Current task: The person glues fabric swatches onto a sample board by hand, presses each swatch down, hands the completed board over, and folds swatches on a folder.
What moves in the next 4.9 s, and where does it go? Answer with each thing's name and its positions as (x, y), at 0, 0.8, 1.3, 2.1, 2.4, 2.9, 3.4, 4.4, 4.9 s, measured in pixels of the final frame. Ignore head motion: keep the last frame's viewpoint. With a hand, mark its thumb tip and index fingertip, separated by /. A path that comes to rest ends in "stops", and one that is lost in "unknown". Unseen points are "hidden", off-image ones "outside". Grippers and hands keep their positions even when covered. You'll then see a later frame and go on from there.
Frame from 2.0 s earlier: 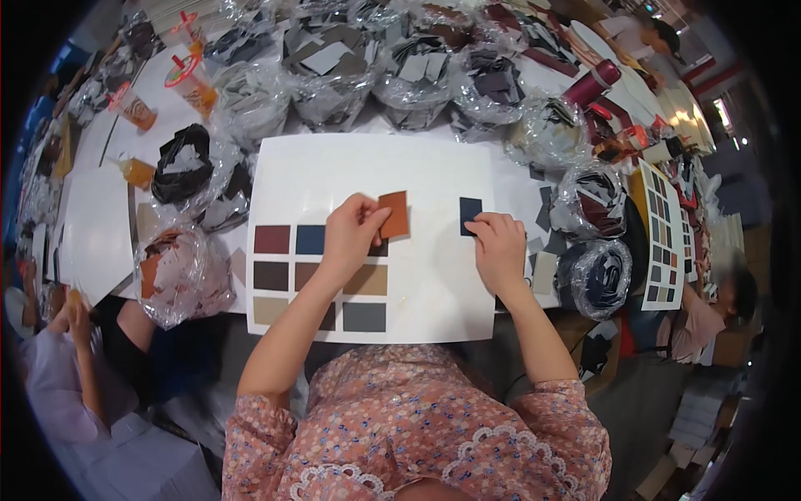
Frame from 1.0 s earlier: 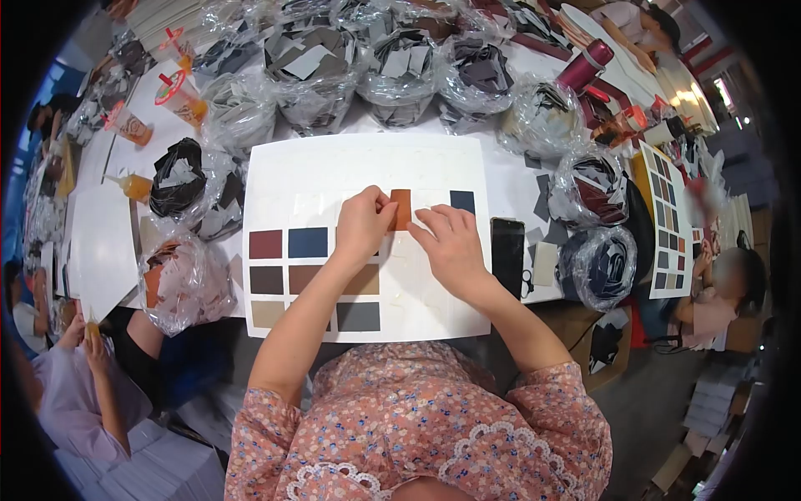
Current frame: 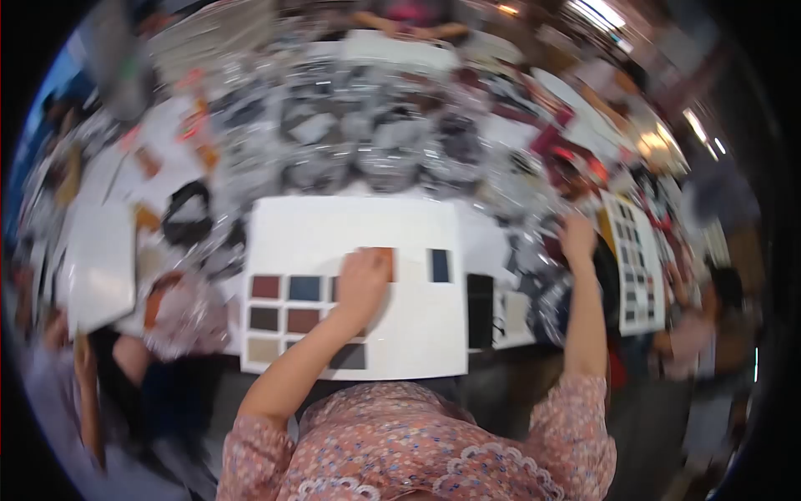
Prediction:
dark brown swatch: hidden hidden (186, 189) (351, 286) (360, 292) (385, 305) stops
left hand: (382, 273)/(383, 267) (174, 208)/(169, 208) (179, 191)/(178, 189) (342, 293)/(343, 288) (348, 293)/(345, 292) (377, 305)/(369, 311) (381, 305)/(374, 311) (382, 312)/(378, 305) (235, 178)/(231, 162)
right hand: (561, 229)/(563, 220) (588, 214)/(593, 207) (429, 269)/(434, 269) (418, 269)/(427, 270) (419, 268)/(422, 264) (445, 290)/(437, 283) (405, 337)/(399, 319) (512, 185)/(518, 184) (519, 200)/(520, 196)

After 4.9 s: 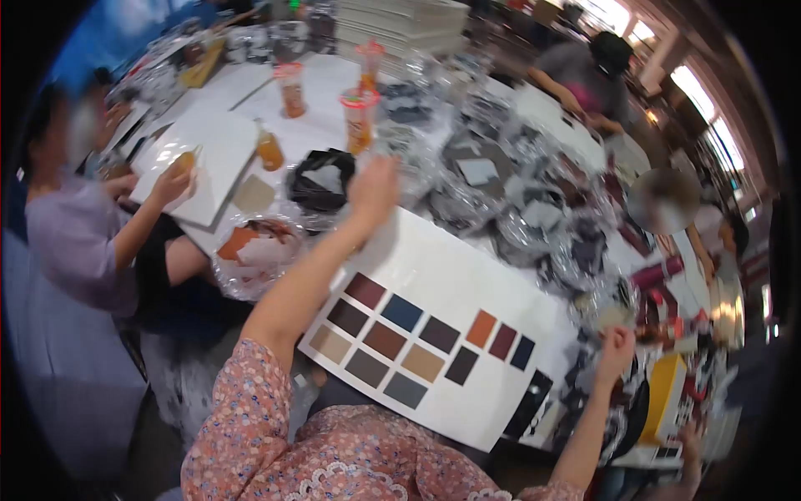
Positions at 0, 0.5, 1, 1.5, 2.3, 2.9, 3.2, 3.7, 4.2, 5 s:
beige swatch: (611, 321) (546, 378) (622, 431) (632, 431) (647, 430) (508, 416) (502, 390) (490, 364) (517, 390) (504, 388)
beige swatch: hidden hidden hidden (623, 430) (641, 425) (640, 373) (637, 348) (629, 307) stops
white swatch: hidden hidden (428, 279) (420, 306) (433, 344) (453, 364) (463, 375) (456, 354) (438, 361) (465, 369)
left hand: (393, 177)/(396, 160) (377, 140)/(377, 134) (442, 278)/(449, 267) (437, 310)/(451, 293) (448, 352)/(460, 315) (497, 412)/(491, 414) (494, 389)/(489, 390) (484, 367)/(478, 368) (452, 371)/(460, 351) (473, 370)/(464, 370)
right hand: (611, 328)/(613, 325) (554, 383)/(553, 384) (621, 437)/(627, 433) (639, 436)/(630, 442) (644, 422)/(642, 424) (521, 435)/(518, 428) (512, 421)/(519, 413) (549, 345)/(547, 338) (522, 397)/(524, 401) (511, 397)/(515, 401)

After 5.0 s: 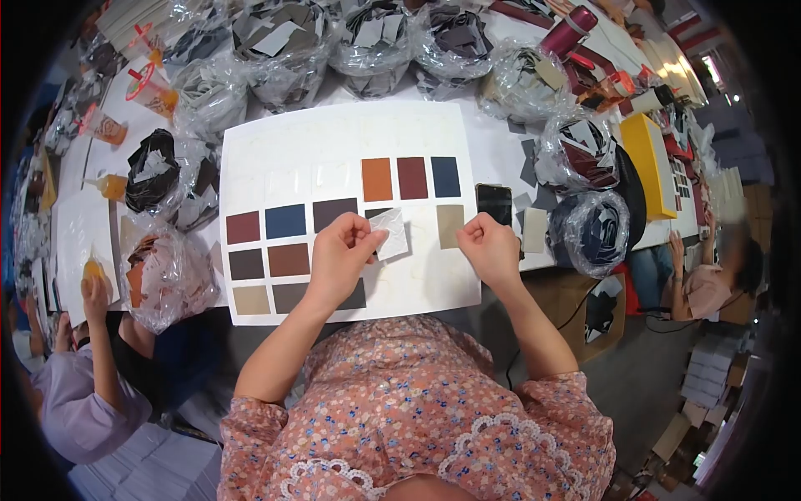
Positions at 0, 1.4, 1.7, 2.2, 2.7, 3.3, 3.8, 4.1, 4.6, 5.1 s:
white sample board: (347, 210) (347, 210) (347, 210) (347, 210) (347, 210) (347, 210) (349, 210) (346, 193) stops
beige swatch: (451, 227) (475, 215) (466, 214) (449, 212) stops
white swatch: (389, 233) (416, 226) (427, 223) (418, 230) (417, 209) stops
dark purple swatch: hidden hidden hidden hidden hidden (491, 188) (483, 237) (474, 206) (465, 246) (460, 245)
gray-brown swatch: hidden hidden hidden hidden hidden (260, 33) (243, 265) (246, 263) (334, 271) (355, 270)
left hand: (383, 232)/(373, 240) (412, 222)/(400, 227) (416, 236)/(423, 222) (404, 231)/(405, 221) (308, 166)/(302, 163) (247, 33)/(248, 31) (227, 257)/(230, 252) (227, 256)/(234, 252) (326, 270)/(325, 258) (346, 266)/(344, 265)
right hand: (461, 234)/(470, 236) (437, 267)/(438, 246) (440, 248)/(446, 241) (484, 118)/(486, 112) (455, 33)/(456, 27) (497, 192)/(502, 190) (490, 237)/(495, 250) (480, 205)/(485, 212) (473, 248)/(481, 250) (468, 248)/(480, 249)

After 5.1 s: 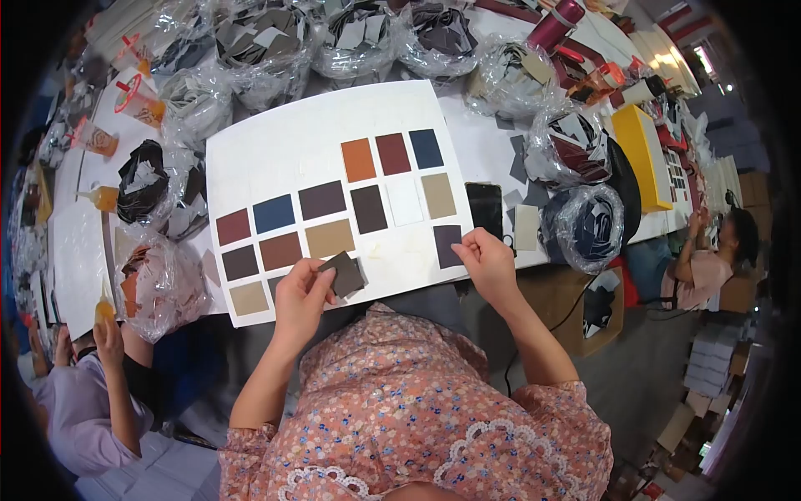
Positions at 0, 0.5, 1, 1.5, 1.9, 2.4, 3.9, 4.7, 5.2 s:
gray-brown swatch: (342, 274) (365, 259) (385, 259) (383, 259) (375, 260) (376, 256) (388, 251) stops
slate gray swatch: hidden hidden hidden hidden hidden (585, 125) (410, 258) (415, 254) (414, 252)
left hand: (333, 271)/(331, 269) (350, 257)/(341, 262) (372, 258)/(364, 267) (373, 255)/(365, 264) (374, 256)/(362, 260) (380, 284)/(373, 266) (394, 270)/(394, 277) (386, 298)/(399, 277) (385, 292)/(400, 278)
right hand: (457, 248)/(468, 248) (455, 246)/(468, 243) (419, 296)/(411, 286) (419, 295)/(397, 278) (420, 296)/(400, 276) (590, 131)/(596, 126) (413, 267)/(420, 254) (422, 259)/(435, 261) (420, 257)/(432, 254)

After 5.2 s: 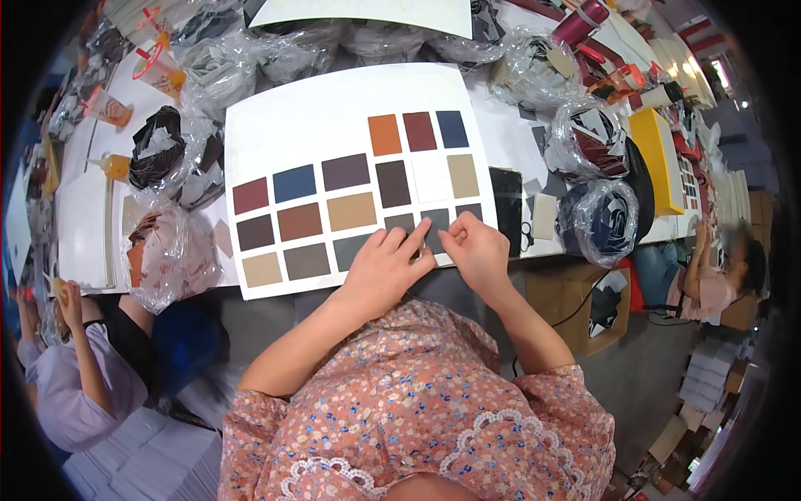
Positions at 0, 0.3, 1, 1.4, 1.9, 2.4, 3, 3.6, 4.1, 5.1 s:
white sample board: (357, 175) (357, 175) (451, 163) (713, 170) (671, 191) stops
white sample board: (369, 13) (369, 13) (369, 13) (369, 13) (369, 13) outside (356, 129) (371, 166) (341, 153) (349, 161)
slate gray swatch: (436, 230) (436, 230) (522, 283) (522, 283) (522, 283) hidden hidden hidden hidden hidden
left hand: (405, 268)/(422, 254) (404, 271)/(427, 255) (369, 298)/(360, 274) (411, 255)/(407, 249) (372, 244)/(379, 255) (359, 253)/(368, 269) (328, 275)/(329, 239) (344, 275)/(365, 278) (290, 296)/(300, 310) (245, 264)/(254, 266)
right hand: (442, 235)/(455, 233) (453, 243)/(451, 218) (593, 235)/(593, 228) (698, 284)/(698, 273) (682, 232)/(684, 240) (435, 23)/(415, 25) (541, 73)/(512, 66) (492, 81)/(495, 77) (369, 17)/outside (384, 32)/(368, 12)

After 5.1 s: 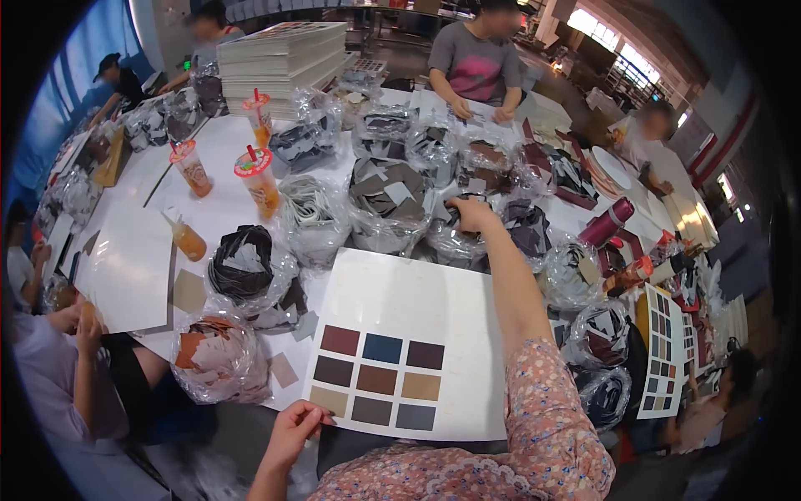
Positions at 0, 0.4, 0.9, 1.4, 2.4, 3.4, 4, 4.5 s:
bunch of gray swatches: (456, 210) (463, 203) (460, 200) (487, 193) (542, 344) (549, 348) hidden hidden
left hand: (318, 410)/(324, 413) (297, 407)/(304, 411) (288, 407)/(296, 410) (282, 399)/(291, 402) (326, 399)/(332, 403) (315, 410)/(321, 405) (193, 346)/(191, 347) (185, 344)/(177, 347)
right hand: (459, 230)/(449, 205) (463, 222)/(458, 208) (460, 210)/(455, 204) (489, 209)/(479, 200) (555, 366)/(551, 352) (612, 386)/(618, 374) (548, 363)/(552, 355) (539, 369)/(538, 362)

